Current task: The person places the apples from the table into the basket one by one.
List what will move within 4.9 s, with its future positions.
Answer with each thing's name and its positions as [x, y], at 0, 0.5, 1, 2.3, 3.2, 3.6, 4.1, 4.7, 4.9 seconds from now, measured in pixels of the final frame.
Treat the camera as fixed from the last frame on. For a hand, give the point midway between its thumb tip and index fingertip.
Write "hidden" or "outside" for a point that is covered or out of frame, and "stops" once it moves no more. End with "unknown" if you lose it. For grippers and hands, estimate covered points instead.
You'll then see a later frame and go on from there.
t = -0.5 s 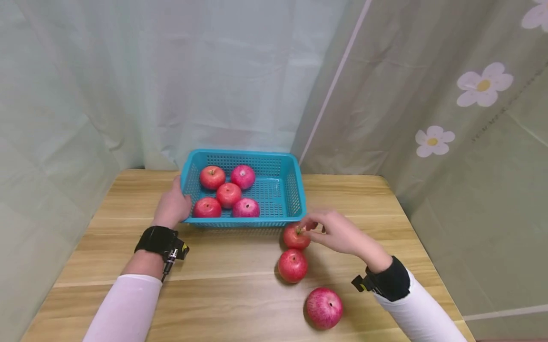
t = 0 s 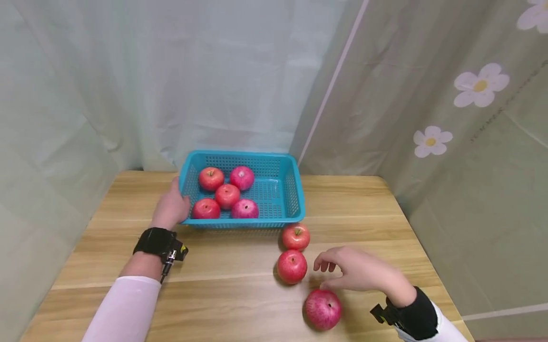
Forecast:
streaked pinkish-red apple: [323, 310] [323, 310] [320, 312] [321, 308] [319, 273] [302, 256] [277, 209] [268, 193] [266, 191]
right hand: [309, 281] [309, 315] [299, 320] [303, 318] [299, 280] [280, 263] [260, 213] [253, 191] [250, 188]

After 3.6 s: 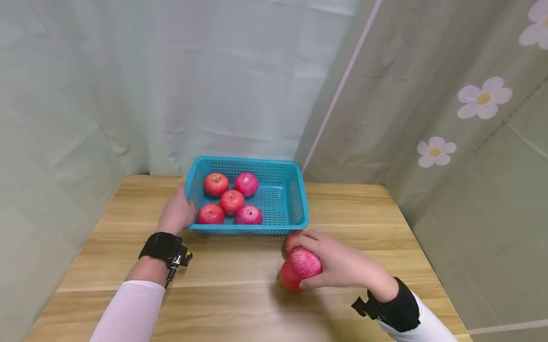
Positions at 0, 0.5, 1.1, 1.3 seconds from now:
streaked pinkish-red apple: [306, 263] [282, 215] [273, 199] [271, 198]
right hand: [284, 269] [264, 219] [258, 197] [255, 194]

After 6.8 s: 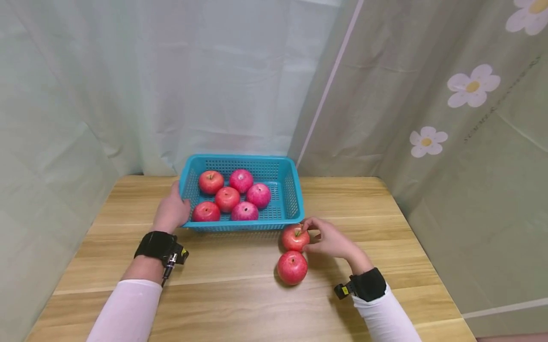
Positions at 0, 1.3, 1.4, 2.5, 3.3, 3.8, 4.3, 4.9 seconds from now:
orange-red apple: [295, 238] [299, 236] [299, 236] [308, 235] [322, 221] [319, 196] [301, 176] hidden
right hand: [294, 242] [286, 235] [283, 234] [292, 239] [307, 225] [303, 198] [286, 178] unknown

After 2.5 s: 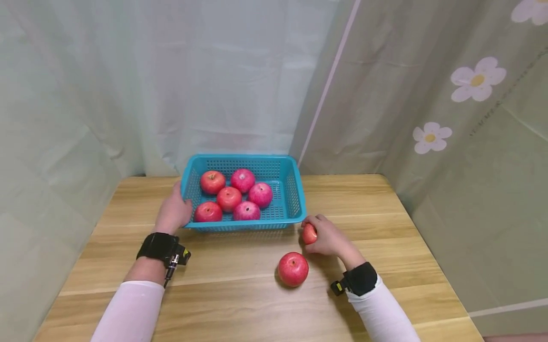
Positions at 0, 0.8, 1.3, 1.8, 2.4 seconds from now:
orange-red apple: [310, 234] [324, 220] [321, 195] [303, 175] hidden
right hand: [295, 239] [309, 224] [305, 197] [287, 177] unknown

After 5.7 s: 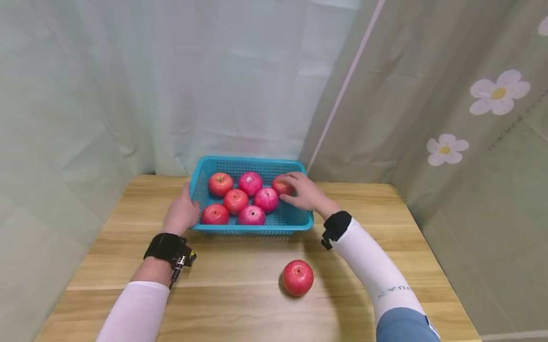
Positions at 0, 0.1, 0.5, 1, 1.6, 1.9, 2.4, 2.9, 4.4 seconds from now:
bright red apple: [298, 277] [298, 277] [298, 277] [298, 277] [296, 279] [295, 278] [298, 269] [299, 252] [278, 214]
right hand: [270, 190] [273, 198] [288, 252] [278, 285] [279, 285] [277, 282] [279, 273] [279, 253] [261, 218]

